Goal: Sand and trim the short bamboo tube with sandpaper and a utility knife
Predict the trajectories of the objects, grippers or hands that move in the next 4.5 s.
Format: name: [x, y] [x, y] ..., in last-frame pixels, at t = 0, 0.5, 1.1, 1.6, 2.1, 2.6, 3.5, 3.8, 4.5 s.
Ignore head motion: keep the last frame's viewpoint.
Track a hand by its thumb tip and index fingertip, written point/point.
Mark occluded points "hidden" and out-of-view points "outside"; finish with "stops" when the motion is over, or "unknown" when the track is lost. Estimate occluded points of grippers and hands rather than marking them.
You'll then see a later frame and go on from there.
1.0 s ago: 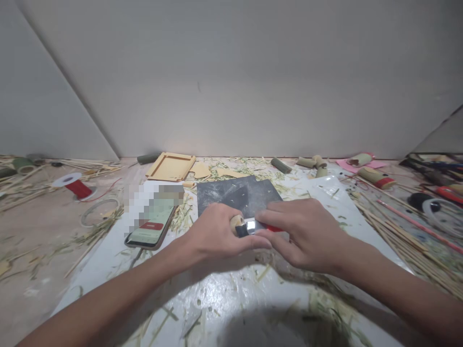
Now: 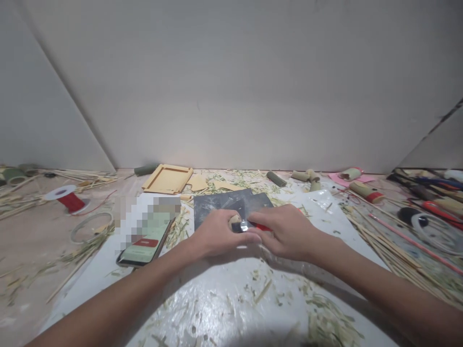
red utility knife: [260, 227] [281, 200] [268, 226] [268, 241] [266, 241] [265, 239] [263, 232] [271, 220] [265, 227]
left hand: [256, 237]/[233, 234] [254, 224]/[245, 222] [249, 220]/[243, 203] [254, 231]/[247, 216] [252, 231]/[246, 221] [252, 231]/[245, 215] [252, 227]/[243, 214] [247, 219]/[244, 219] [251, 228]/[250, 226]
right hand: [252, 229]/[260, 233] [268, 196]/[270, 204] [250, 219]/[250, 229] [250, 229]/[249, 244] [248, 232]/[264, 246] [249, 225]/[262, 243] [251, 218]/[267, 235] [253, 215]/[265, 223] [255, 228]/[261, 237]

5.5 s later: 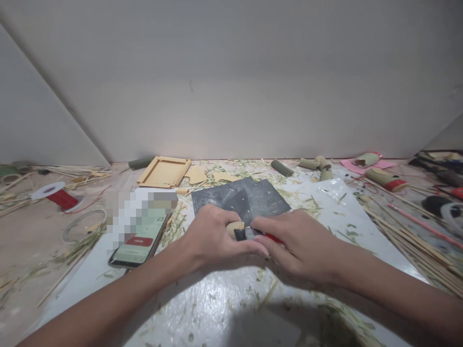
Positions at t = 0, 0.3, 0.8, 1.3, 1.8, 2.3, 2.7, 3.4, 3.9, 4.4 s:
short bamboo tube: [234, 230] [232, 225] [233, 229] [234, 227] [230, 220] [243, 241] [235, 235] [235, 228] [233, 227] [232, 222]
red utility knife: [268, 236] [268, 224] [266, 238] [267, 232] [286, 203] [287, 208] [284, 209] [282, 210] [283, 209] [275, 216]
dark sandpaper sheet: [223, 200] [223, 200] [223, 200] [223, 200] [228, 206] [246, 232] stops
dark sandpaper sheet: [268, 199] [268, 199] [268, 199] [268, 199] [272, 204] [299, 240] [296, 237] stops
left hand: [264, 248]/[226, 241] [261, 239]/[226, 236] [256, 250]/[223, 238] [268, 245]/[227, 240] [240, 214]/[229, 233] [253, 233]/[245, 254] [246, 213]/[241, 225] [252, 221]/[243, 233] [253, 217]/[242, 224] [253, 217]/[246, 215]
right hand: [254, 240]/[272, 247] [260, 223]/[272, 230] [253, 240]/[268, 250] [257, 236]/[268, 241] [272, 208]/[281, 210] [279, 214]/[279, 209] [276, 213]/[279, 209] [276, 212]/[279, 210] [276, 211]/[279, 209] [260, 216]/[266, 222]

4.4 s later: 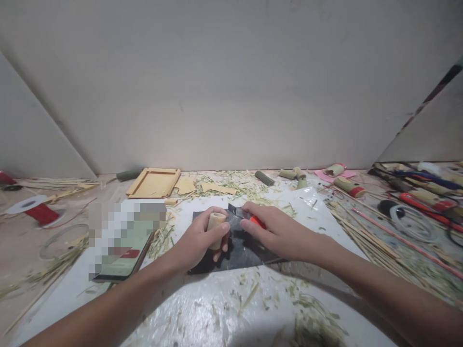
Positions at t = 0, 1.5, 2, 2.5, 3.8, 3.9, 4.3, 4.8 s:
short bamboo tube: [216, 228] [220, 232] [217, 228] [218, 232] [221, 234] [221, 233] [217, 230] [220, 237]
red utility knife: [254, 222] [249, 253] [253, 247] [249, 249] [250, 257] [251, 257] [251, 251] [248, 258]
left hand: [233, 223]/[229, 222] [240, 247]/[230, 233] [239, 237]/[230, 221] [244, 244]/[231, 231] [250, 255]/[232, 235] [249, 251]/[231, 235] [246, 242]/[228, 228] [248, 265]/[229, 239]
right hand: [241, 222]/[247, 227] [232, 245]/[248, 263] [234, 228]/[249, 249] [232, 235]/[244, 257] [231, 234]/[251, 262] [232, 232]/[251, 259] [236, 226]/[251, 252] [232, 244]/[250, 265]

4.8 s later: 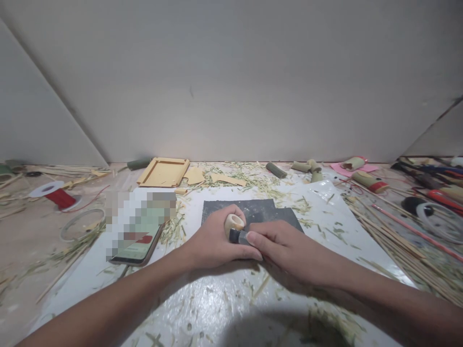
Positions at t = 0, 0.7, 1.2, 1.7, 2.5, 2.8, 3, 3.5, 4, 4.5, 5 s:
red utility knife: [262, 249] [263, 246] [264, 246] [270, 227] [267, 226] [270, 233] [266, 234] [262, 237] [262, 241] [263, 238] [261, 243]
left hand: [263, 256]/[242, 230] [263, 249]/[242, 227] [264, 250]/[242, 235] [250, 221]/[246, 224] [245, 222]/[242, 214] [247, 226]/[245, 220] [250, 234]/[242, 224] [257, 256]/[229, 243] [255, 256]/[221, 245] [259, 254]/[223, 243] [256, 256]/[220, 244]
right hand: [246, 234]/[264, 256] [245, 232]/[260, 254] [249, 231]/[266, 252] [253, 209]/[267, 229] [250, 226]/[260, 235] [250, 237]/[265, 236] [250, 234]/[263, 241] [249, 240]/[259, 246] [250, 244]/[265, 253] [250, 241]/[262, 248] [251, 246]/[268, 254]

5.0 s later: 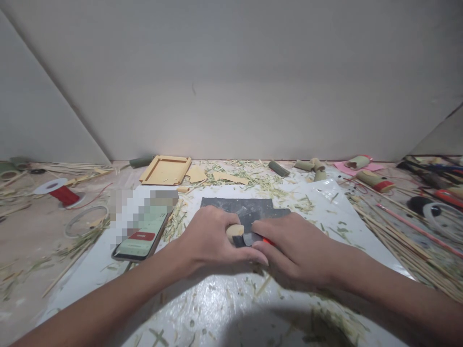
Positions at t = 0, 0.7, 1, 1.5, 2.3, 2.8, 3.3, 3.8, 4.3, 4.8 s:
short bamboo tube: [234, 233] [234, 231] [234, 228] [230, 218] [235, 221] [236, 221] [235, 217] [234, 214] [233, 212] [234, 219]
red utility knife: [265, 241] [268, 241] [268, 236] [287, 199] [269, 227] [270, 228] [269, 225] [270, 222] [275, 209] [274, 213]
left hand: [259, 254]/[223, 242] [264, 253]/[221, 239] [265, 250]/[221, 235] [262, 231]/[226, 229] [257, 233]/[251, 221] [259, 235]/[251, 220] [261, 229]/[247, 220] [258, 223]/[244, 222] [245, 203]/[246, 214] [249, 216]/[243, 211]
right hand: [255, 244]/[271, 253] [254, 246]/[273, 252] [256, 240]/[277, 247] [269, 197]/[282, 207] [257, 230]/[269, 236] [258, 231]/[271, 236] [258, 228]/[272, 235] [258, 223]/[269, 229] [261, 206]/[274, 215] [257, 213]/[262, 216]

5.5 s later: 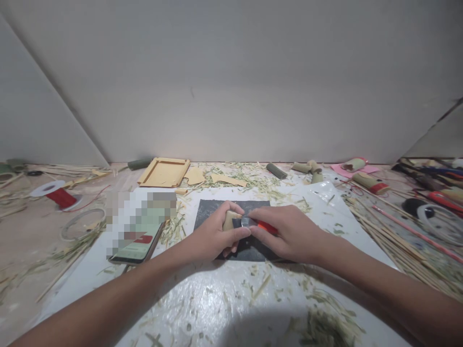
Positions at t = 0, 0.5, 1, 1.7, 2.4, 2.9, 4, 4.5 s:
red utility knife: [265, 227] [265, 224] [273, 209] [265, 236] [266, 253] [266, 251] [266, 251] [271, 227]
left hand: [252, 227]/[243, 218] [251, 222]/[239, 218] [246, 216]/[243, 213] [255, 237]/[241, 216] [263, 253]/[248, 219] [265, 248]/[245, 224] [265, 247]/[244, 225] [258, 228]/[241, 226]
right hand: [250, 230]/[256, 232] [252, 221]/[260, 226] [259, 207]/[259, 206] [247, 240]/[254, 244] [245, 239]/[266, 269] [247, 236]/[271, 263] [246, 234]/[269, 260] [256, 209]/[275, 236]

